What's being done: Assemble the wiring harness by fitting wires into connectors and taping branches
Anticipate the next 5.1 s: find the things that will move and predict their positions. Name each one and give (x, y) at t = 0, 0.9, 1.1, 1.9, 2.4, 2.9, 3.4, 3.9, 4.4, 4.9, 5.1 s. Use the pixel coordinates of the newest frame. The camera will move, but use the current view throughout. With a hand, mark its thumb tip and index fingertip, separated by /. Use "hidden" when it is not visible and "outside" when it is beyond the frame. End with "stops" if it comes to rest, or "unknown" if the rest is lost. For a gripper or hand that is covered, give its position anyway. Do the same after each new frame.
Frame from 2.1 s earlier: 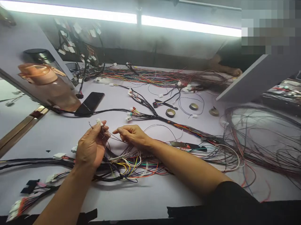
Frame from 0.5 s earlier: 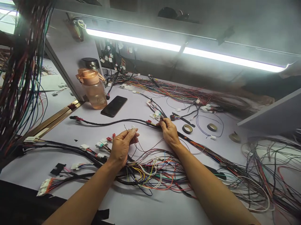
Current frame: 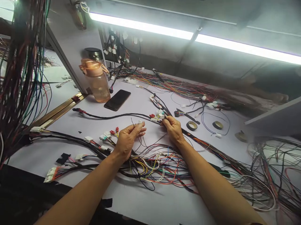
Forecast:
small white connector with thin wires: (140, 124) (147, 125) (147, 126) (145, 127) (144, 126) (145, 127) (145, 127) (145, 127) (144, 127) (142, 126) (143, 128)
right hand: (163, 118)/(161, 124) (154, 124)/(152, 121) (155, 122)/(152, 121) (154, 120)/(153, 121) (154, 121)/(152, 121) (156, 120)/(154, 120) (157, 119)/(156, 120) (156, 119)/(155, 121) (154, 122)/(153, 121) (153, 126)/(151, 120) (142, 137)/(141, 135)

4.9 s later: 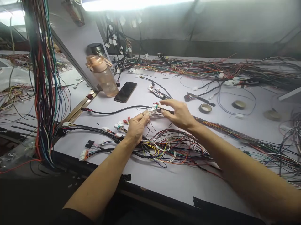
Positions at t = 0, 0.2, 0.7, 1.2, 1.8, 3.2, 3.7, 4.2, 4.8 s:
harness with loose multicoloured wires: (155, 148) (153, 149) (152, 149) (151, 148) stops
small white connector with thin wires: (150, 112) (150, 115) (146, 114) (148, 114) (145, 116) (144, 116) (148, 117) (148, 119) (152, 118)
left hand: (151, 112)/(153, 112) (150, 112)/(151, 111) (145, 111)/(148, 111) (145, 112)/(145, 112) (144, 111)/(142, 113) (144, 109)/(144, 111) (148, 111)/(147, 110) (149, 113)/(146, 110) (153, 116)/(150, 112)
right hand: (161, 112)/(158, 106) (150, 122)/(150, 121) (148, 124)/(145, 122) (150, 118)/(151, 125) (148, 121)/(148, 125) (145, 125)/(145, 135) (147, 125)/(152, 134) (148, 125)/(148, 128) (157, 126)/(153, 127)

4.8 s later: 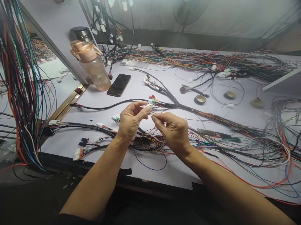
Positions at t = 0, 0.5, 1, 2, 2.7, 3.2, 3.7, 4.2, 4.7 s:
harness with loose multicoloured wires: (150, 140) (151, 140) (153, 140) (152, 140) (152, 139) (153, 140) (153, 141) (149, 145) (158, 152)
small white connector with thin wires: (150, 110) (152, 112) (156, 117) (157, 118) (156, 115) (157, 115) (157, 117) (157, 118) (171, 107)
left hand: (151, 108)/(148, 104) (152, 108)/(152, 107) (155, 112)/(156, 111) (157, 114)/(157, 114) (157, 114)/(156, 113) (157, 114)/(156, 112) (157, 115)/(157, 115) (156, 112)/(157, 107) (95, 160)/(100, 151)
right hand: (155, 118)/(152, 120) (159, 119)/(155, 120) (159, 121)/(158, 122) (162, 122)/(159, 123) (161, 121)/(158, 122) (160, 121)/(158, 123) (160, 121)/(158, 123) (158, 121)/(157, 121) (168, 116)/(161, 120)

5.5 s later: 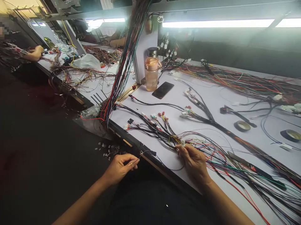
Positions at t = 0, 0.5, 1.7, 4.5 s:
harness with loose multicoloured wires: (178, 140) (178, 141) (183, 139) (184, 142)
left hand: (138, 160)/(139, 164) (143, 161)/(151, 157) (210, 147)/(212, 149) unknown
right hand: (180, 148)/(177, 152) (182, 146)/(178, 149) (214, 139)/(203, 134) (212, 140)/(200, 138)

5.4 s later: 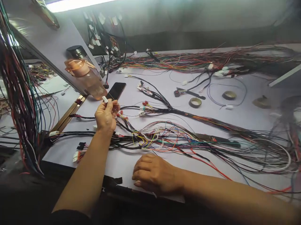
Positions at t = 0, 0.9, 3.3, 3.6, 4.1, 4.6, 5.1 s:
harness with loose multicoloured wires: (147, 138) (147, 137) (140, 145) (144, 140) (145, 140) (150, 142) (149, 142)
small white connector with thin wires: (105, 100) (119, 114) hidden hidden hidden hidden hidden
left hand: (112, 96)/(111, 99) (119, 116)/(117, 113) unknown
right hand: (134, 186)/(135, 182) (135, 193)/(135, 187) (124, 159)/(137, 159) (133, 146)/(141, 147) (130, 142)/(140, 141) (214, 143)/(206, 158) (211, 153)/(208, 152)

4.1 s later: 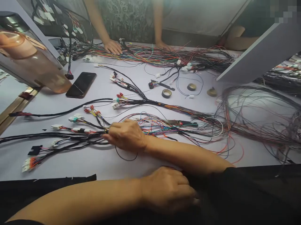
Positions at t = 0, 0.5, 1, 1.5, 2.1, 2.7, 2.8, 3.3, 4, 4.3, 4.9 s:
harness with loose multicoloured wires: (120, 133) (126, 134) (125, 133) (124, 133) (123, 133) (120, 135) (119, 135) (121, 133) (119, 131) (116, 131) (112, 137)
left hand: (198, 207)/(196, 199) (127, 143)/(126, 127) (118, 146)/(114, 122) (111, 141)/(110, 124) (105, 142)/(106, 137) (102, 142)/(104, 141) (102, 141)/(104, 141) (104, 127)/(108, 118) (104, 125)/(108, 121) (102, 126)/(106, 120) (104, 148)/(109, 146)
right hand: (101, 135)/(114, 134) (176, 123)/(172, 137) (176, 133)/(175, 133) (144, 141)/(145, 127) (155, 119)/(152, 119) (145, 130)/(148, 132) (147, 129)/(152, 132) (156, 125)/(160, 128) (155, 124)/(157, 128) (148, 131)/(144, 125) (120, 145)/(116, 138)

